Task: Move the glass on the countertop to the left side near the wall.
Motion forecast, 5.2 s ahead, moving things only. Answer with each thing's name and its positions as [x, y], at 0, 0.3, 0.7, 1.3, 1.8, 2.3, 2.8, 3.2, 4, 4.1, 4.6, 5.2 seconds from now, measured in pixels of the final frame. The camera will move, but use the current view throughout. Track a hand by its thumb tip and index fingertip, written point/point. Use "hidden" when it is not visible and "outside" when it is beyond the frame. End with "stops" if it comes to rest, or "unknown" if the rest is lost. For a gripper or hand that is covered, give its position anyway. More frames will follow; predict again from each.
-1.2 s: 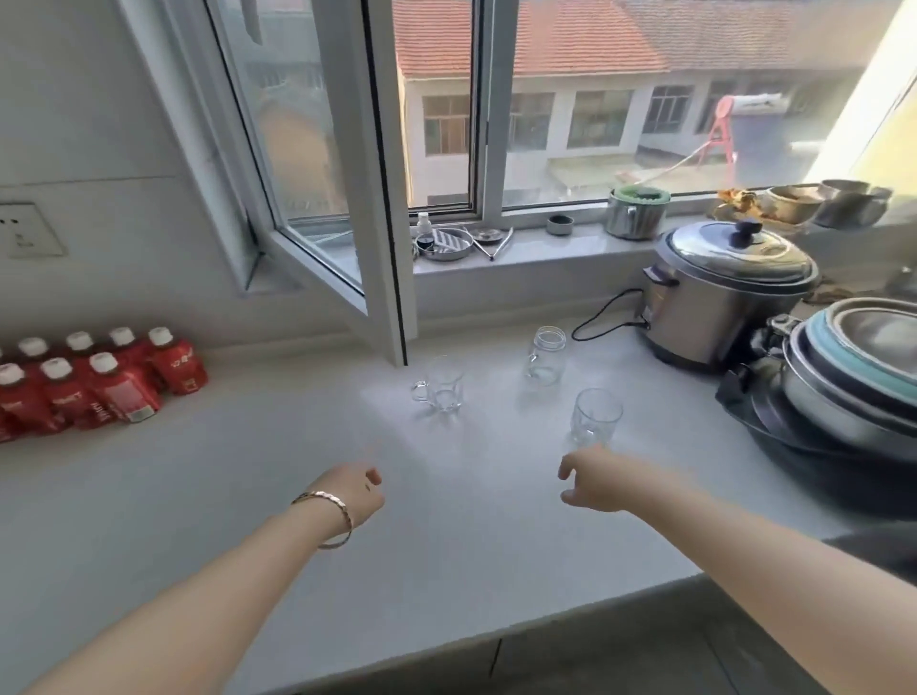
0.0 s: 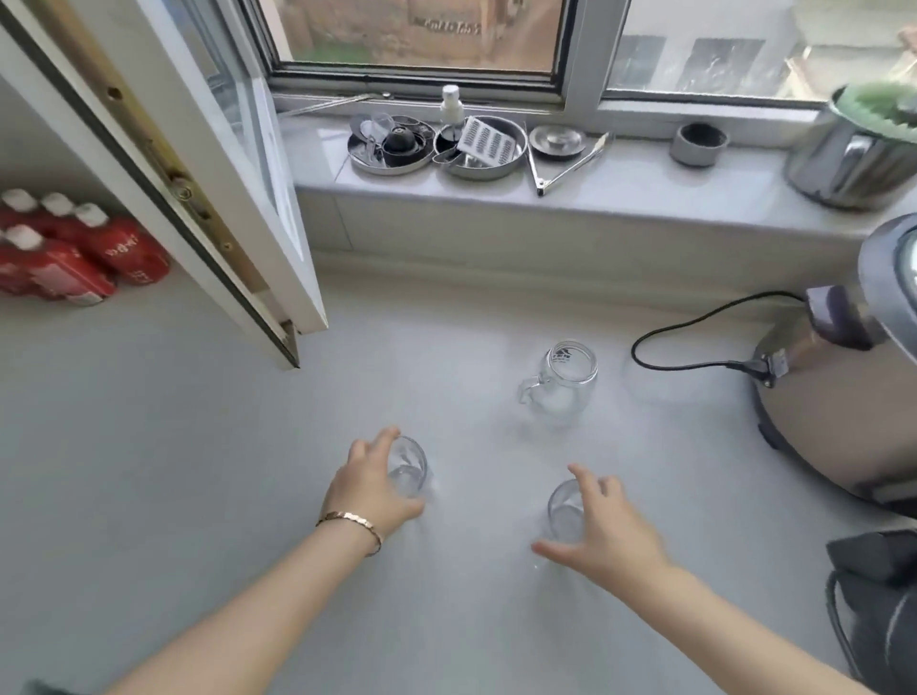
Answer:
clear glass mug: [404, 467] [308, 562] outside hidden hidden hidden hidden hidden hidden hidden hidden hidden
clear glass mug: [572, 512] [505, 534] outside hidden hidden hidden hidden hidden hidden hidden hidden hidden
left hand: [424, 494]/[402, 431] [350, 569]/[300, 496] outside unknown
right hand: [529, 541]/[567, 459] [481, 560]/[496, 478] outside unknown

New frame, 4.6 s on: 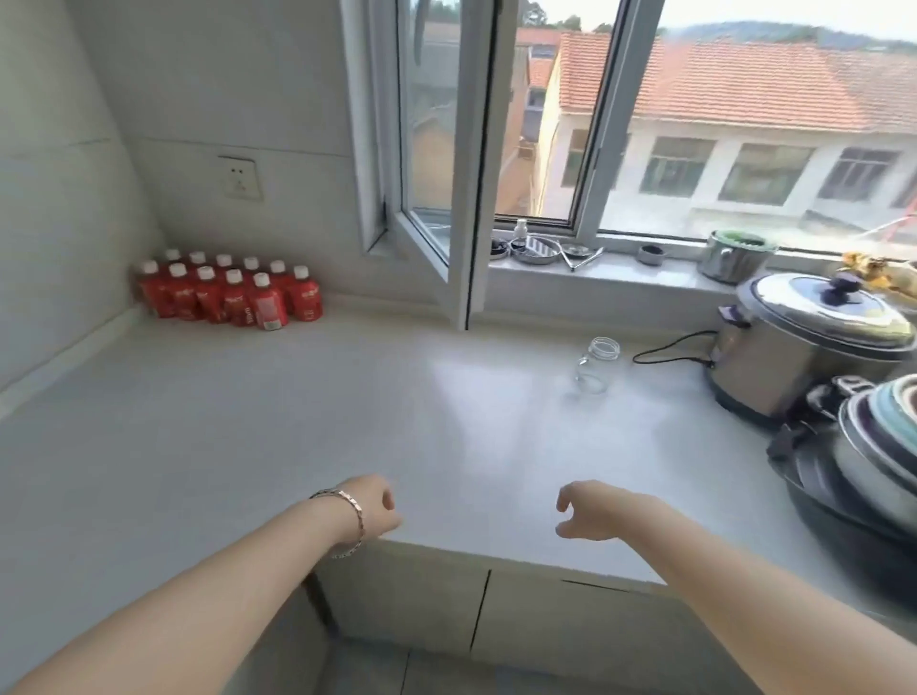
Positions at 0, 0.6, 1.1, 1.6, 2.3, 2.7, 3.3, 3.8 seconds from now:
glass jar mug with handle: [598, 365] [598, 365] [601, 356] [578, 366] [195, 689] outside hidden hidden
left hand: [398, 513]/[391, 513] [533, 388]/[526, 391] [550, 381]/[543, 387] [515, 412]/[513, 416] outside unknown
right hand: [558, 520]/[559, 502] [638, 397]/[644, 391] [588, 352]/[613, 346] [574, 366]/[578, 355] outside/[141, 668] outside unknown

